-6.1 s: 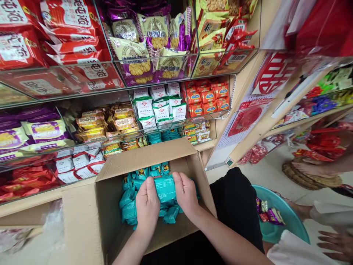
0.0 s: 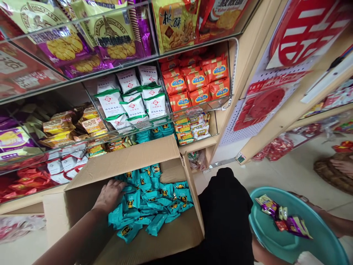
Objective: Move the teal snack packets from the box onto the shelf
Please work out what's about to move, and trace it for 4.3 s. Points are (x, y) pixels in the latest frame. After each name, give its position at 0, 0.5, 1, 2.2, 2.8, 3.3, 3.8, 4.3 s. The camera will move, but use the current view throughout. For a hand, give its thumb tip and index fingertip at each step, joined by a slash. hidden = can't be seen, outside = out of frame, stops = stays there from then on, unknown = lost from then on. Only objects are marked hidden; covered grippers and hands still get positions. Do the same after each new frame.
teal snack packet: hidden hidden (153, 238) (137, 209) hidden hidden hidden hidden
left hand: (124, 190)/(127, 186) (123, 208)/(130, 202) (135, 249)/(139, 233) (111, 214)/(121, 208) (111, 171)/(118, 164) (113, 170)/(119, 166) stops

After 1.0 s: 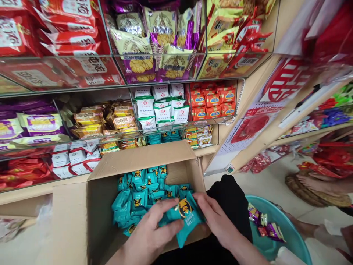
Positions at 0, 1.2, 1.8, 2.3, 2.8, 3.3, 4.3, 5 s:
teal snack packet: (186, 216) (171, 192) hidden hidden hidden hidden hidden hidden
teal snack packet: hidden hidden (183, 197) (183, 197) (183, 197) (183, 197) hidden (172, 194)
left hand: (171, 225)/(176, 210) (149, 196)/(153, 193) (136, 163)/(136, 159) (135, 163)/(136, 161) (135, 163)/(136, 162) (135, 164)/(134, 162) (134, 163)/(134, 161) (128, 164)/(131, 159)
right hand: (201, 195)/(197, 201) (171, 198)/(171, 190) (178, 142)/(174, 141) unknown

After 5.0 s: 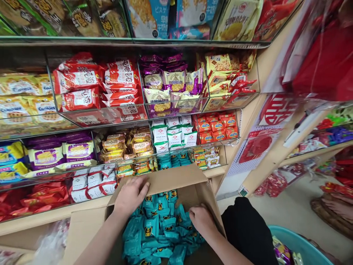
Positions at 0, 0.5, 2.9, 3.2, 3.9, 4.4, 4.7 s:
teal snack packet: (188, 219) (175, 218) hidden hidden hidden hidden hidden
teal snack packet: hidden hidden (180, 205) (180, 205) (182, 215) (184, 220) (178, 212)
left hand: (148, 186)/(148, 180) (168, 207)/(170, 213) (158, 183)/(156, 182) (157, 183)/(155, 182) (158, 183)/(155, 181) (155, 183)/(153, 182) (160, 200)/(161, 188)
right hand: (192, 209)/(189, 215) (180, 204)/(181, 214) (174, 151)/(178, 151) unknown

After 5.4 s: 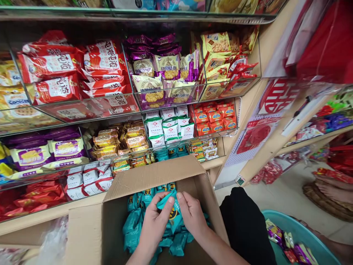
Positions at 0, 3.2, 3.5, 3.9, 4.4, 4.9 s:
left hand: (171, 198)/(170, 198) (153, 175)/(151, 178) (152, 175)/(151, 178) stops

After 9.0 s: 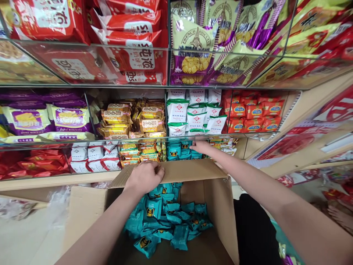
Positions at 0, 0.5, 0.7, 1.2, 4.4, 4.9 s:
left hand: (163, 169)/(160, 169) (162, 168)/(161, 168) (162, 168)/(160, 168) (157, 173)/(161, 164) (183, 179)/(176, 166) (183, 179)/(176, 166)
right hand: (190, 148)/(193, 148) (170, 233)/(169, 203) (166, 224)/(168, 203) (177, 208)/(178, 201) (184, 156)/(185, 152) (181, 152)/(182, 151)

